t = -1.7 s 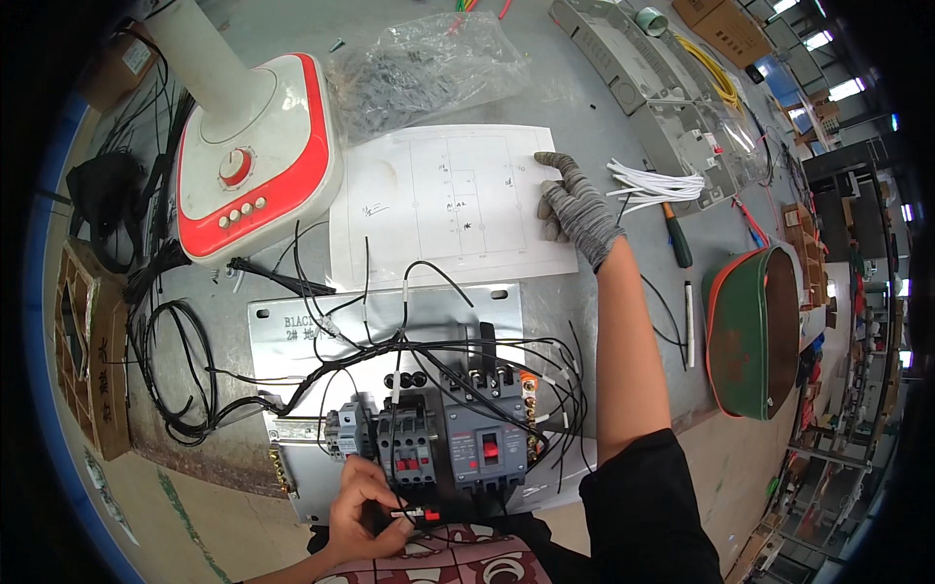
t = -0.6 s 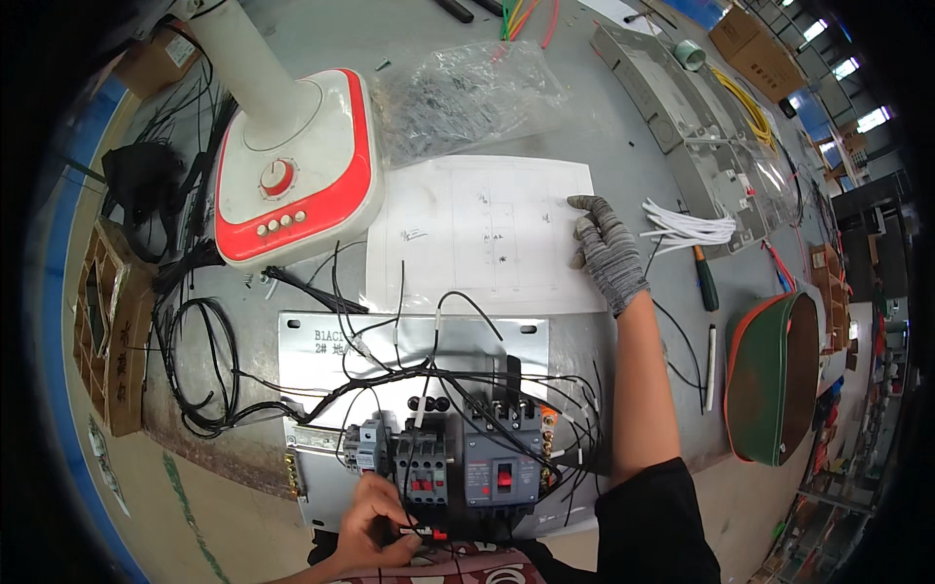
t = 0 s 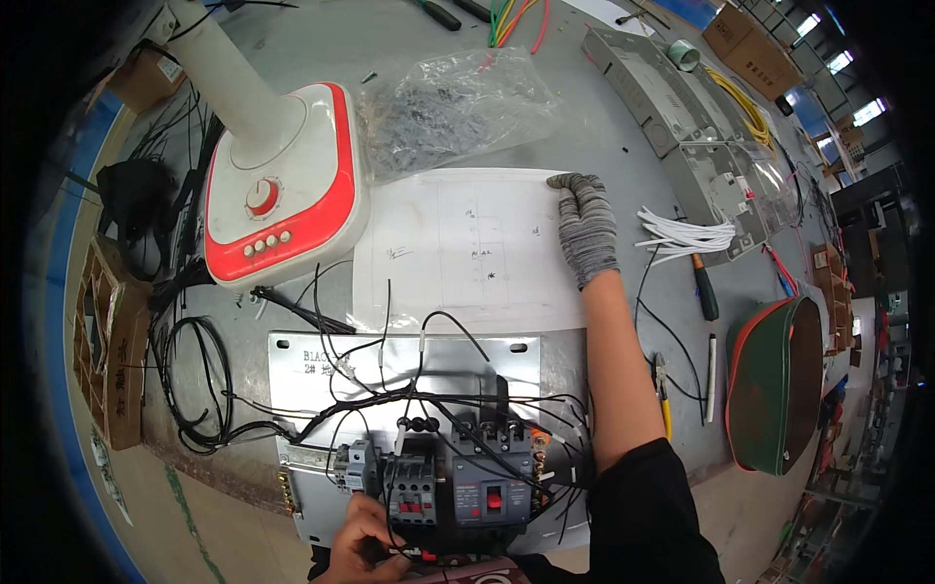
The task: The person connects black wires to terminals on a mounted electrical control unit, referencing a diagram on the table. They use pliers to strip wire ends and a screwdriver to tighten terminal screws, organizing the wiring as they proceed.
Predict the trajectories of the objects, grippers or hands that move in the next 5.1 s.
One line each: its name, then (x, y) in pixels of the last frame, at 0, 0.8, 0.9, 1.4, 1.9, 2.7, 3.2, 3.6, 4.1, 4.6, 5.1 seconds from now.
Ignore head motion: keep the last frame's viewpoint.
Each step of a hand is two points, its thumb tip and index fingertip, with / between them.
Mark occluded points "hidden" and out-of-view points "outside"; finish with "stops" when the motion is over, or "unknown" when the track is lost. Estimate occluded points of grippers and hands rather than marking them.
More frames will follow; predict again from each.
left hand: (413, 557)/(395, 543) (413, 560)/(394, 543) (410, 556)/(396, 542) (406, 553)/(390, 537) (407, 554)/(389, 536) (411, 544)/(404, 530) (401, 549)/(403, 532) (409, 548)/(402, 530) (401, 549)/(394, 532) (399, 538)/(390, 524) (401, 537)/(392, 524)
right hand: (567, 192)/(557, 184) (573, 208)/(550, 195) (570, 213)/(544, 203) (574, 216)/(549, 208) (574, 216)/(549, 205) (575, 202)/(560, 185) (572, 202)/(556, 185) (572, 203)/(555, 187) (567, 212)/(541, 199) (590, 206)/(567, 191) (617, 329)/(604, 316)

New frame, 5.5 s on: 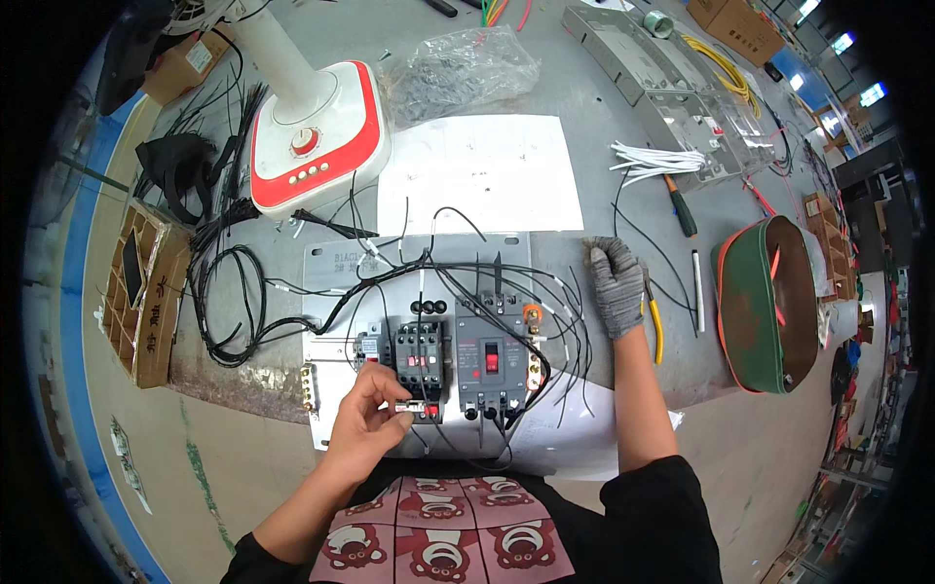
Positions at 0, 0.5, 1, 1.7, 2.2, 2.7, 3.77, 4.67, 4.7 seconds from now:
black wire harness with white sleeves: (427, 264) (427, 264) (427, 264) (427, 261) (429, 264) (431, 266) (432, 271) (446, 275) (446, 275)
left hand: (411, 425)/(402, 399) (405, 429)/(399, 404) (396, 422)/(388, 398) (393, 418)/(390, 394) (398, 419)/(392, 395) (401, 418)/(392, 395) (409, 417)/(402, 396) (377, 360)/(393, 325) (384, 352)/(412, 312)
right hand: (596, 252)/(589, 246) (595, 253)/(589, 248) (610, 268)/(602, 264) (558, 358)/(573, 357) (569, 356)/(581, 346) (543, 343)/(552, 328) (546, 357)/(552, 343) (638, 326)/(634, 317) (636, 325)/(632, 318)

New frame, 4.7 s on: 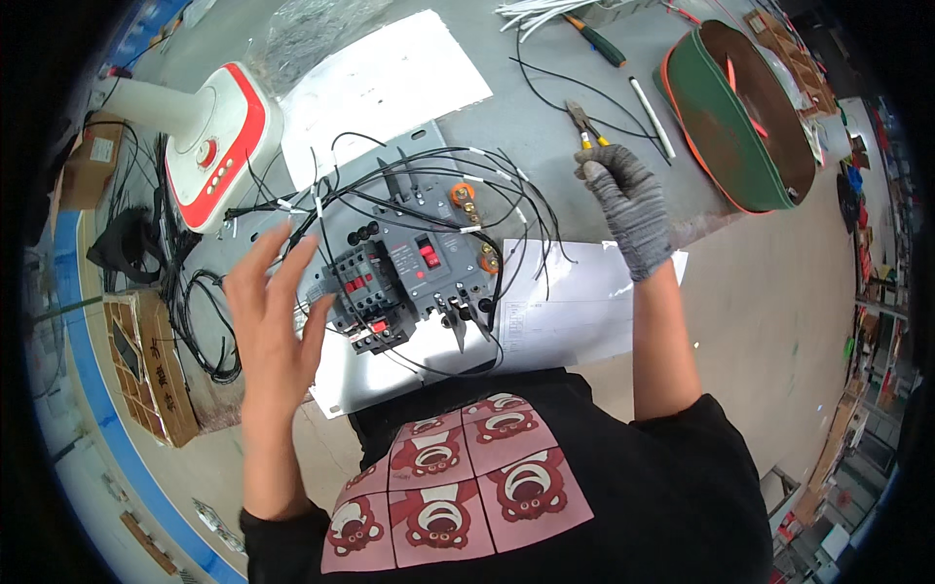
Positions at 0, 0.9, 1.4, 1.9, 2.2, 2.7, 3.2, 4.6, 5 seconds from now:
left hand: (318, 296)/(310, 241) (277, 79)/(270, 97) (285, 80)/(277, 96) (440, 181)/(448, 160) (464, 181)/(467, 164) (455, 183)/(454, 173) (453, 183)/(452, 172) (442, 197)/(443, 184) (440, 198)/(441, 185)
right hand: (588, 167)/(579, 162) (562, 188)/(558, 183) (559, 183)/(556, 174) (504, 181)/(506, 174) (507, 178)/(511, 171) (505, 191)/(511, 183) (521, 190)/(519, 186) (535, 182)/(538, 153) (492, 166)/(490, 152)

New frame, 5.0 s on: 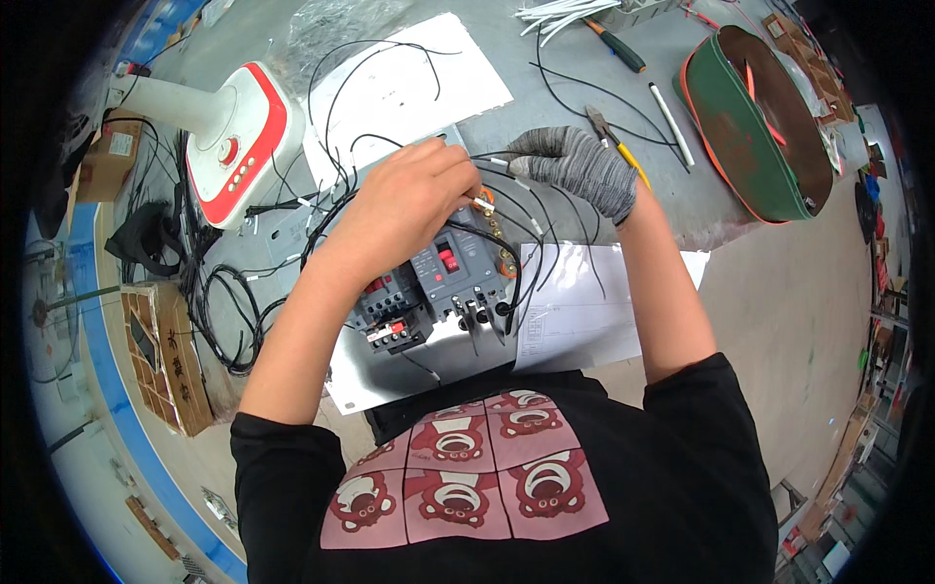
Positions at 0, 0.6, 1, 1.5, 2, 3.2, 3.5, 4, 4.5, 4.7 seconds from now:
black wire harness with white sleeves: (348, 197) (346, 200) (342, 204) (342, 201) (334, 208) (374, 198) (367, 204) (348, 212) (350, 212) (335, 221)
left hand: (462, 201)/(463, 190) (458, 200)/(461, 189) (450, 196)/(453, 183) (445, 193)/(458, 183) (436, 201)/(446, 192) (476, 234)/(486, 224) (473, 226)/(488, 217) (441, 239)/(453, 236) (444, 308)/(435, 288) (442, 322)/(429, 311)
right hand: (514, 171)/(512, 157) (512, 179)/(518, 167) (513, 182)/(516, 166) (512, 183)/(512, 162) (512, 197)/(506, 178) (510, 209)/(498, 214) (517, 214)/(501, 204) (550, 237)/(531, 224) (477, 304)/(479, 275) (467, 307)/(461, 281)

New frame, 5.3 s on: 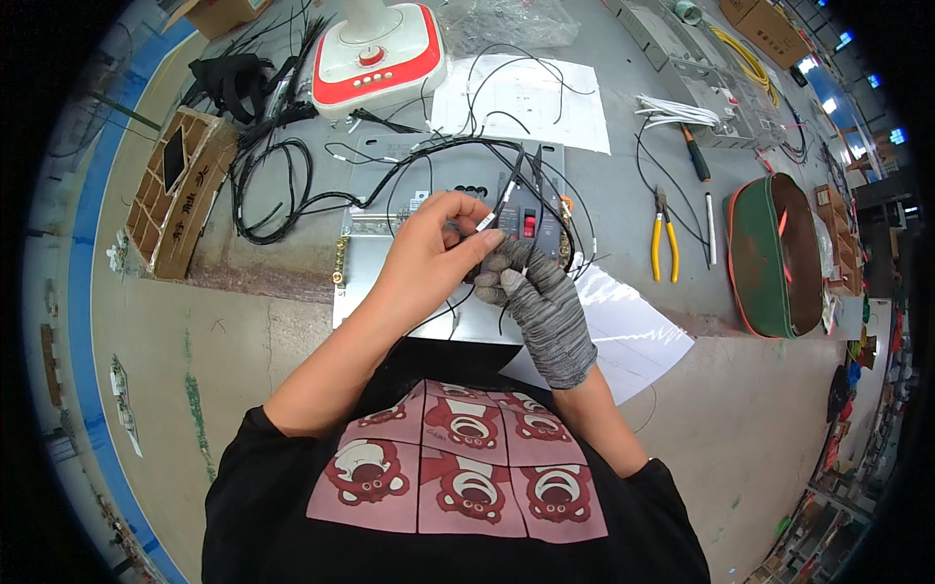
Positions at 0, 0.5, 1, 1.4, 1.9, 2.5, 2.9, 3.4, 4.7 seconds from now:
left hand: (493, 235)/(486, 221) (463, 216)/(476, 193) (451, 217)/(472, 201) (467, 221)/(485, 205) (471, 226)/(491, 205) (471, 221)/(490, 202) (475, 220)/(494, 202) (470, 207)/(486, 191) (452, 215)/(461, 196)
right hand: (505, 272)/(492, 245) (516, 255)/(512, 242) (551, 259)/(549, 226) (594, 254)/(582, 258) (570, 272)/(561, 234) (581, 260)/(568, 248) (577, 256)/(563, 248) (498, 227)/(485, 225) (483, 222)/(472, 218)

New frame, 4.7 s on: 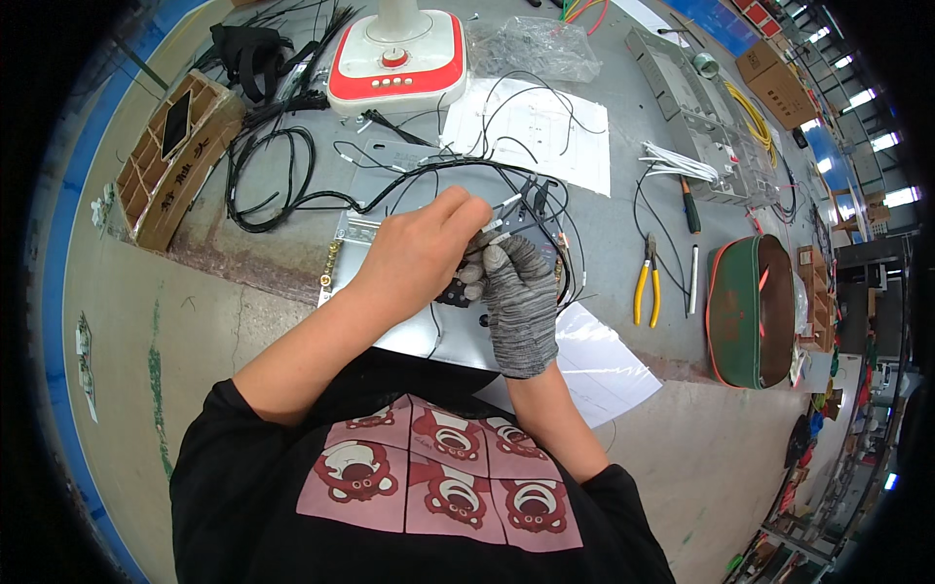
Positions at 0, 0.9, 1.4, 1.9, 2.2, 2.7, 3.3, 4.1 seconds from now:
left hand: (457, 238)/(471, 221) (469, 239)/(478, 226) (463, 244)/(467, 235) (459, 227)/(454, 226) (463, 227)/(458, 224) (467, 232)/(463, 231) (467, 235)/(465, 236) (452, 210)/(458, 206)
right hand: (486, 249)/(475, 243) (512, 234)/(491, 237) (505, 226)/(489, 226) (491, 229)/(485, 223) (495, 226)/(486, 231) (496, 219)/(490, 234) (495, 218)/(488, 228) (504, 233)/(498, 244)

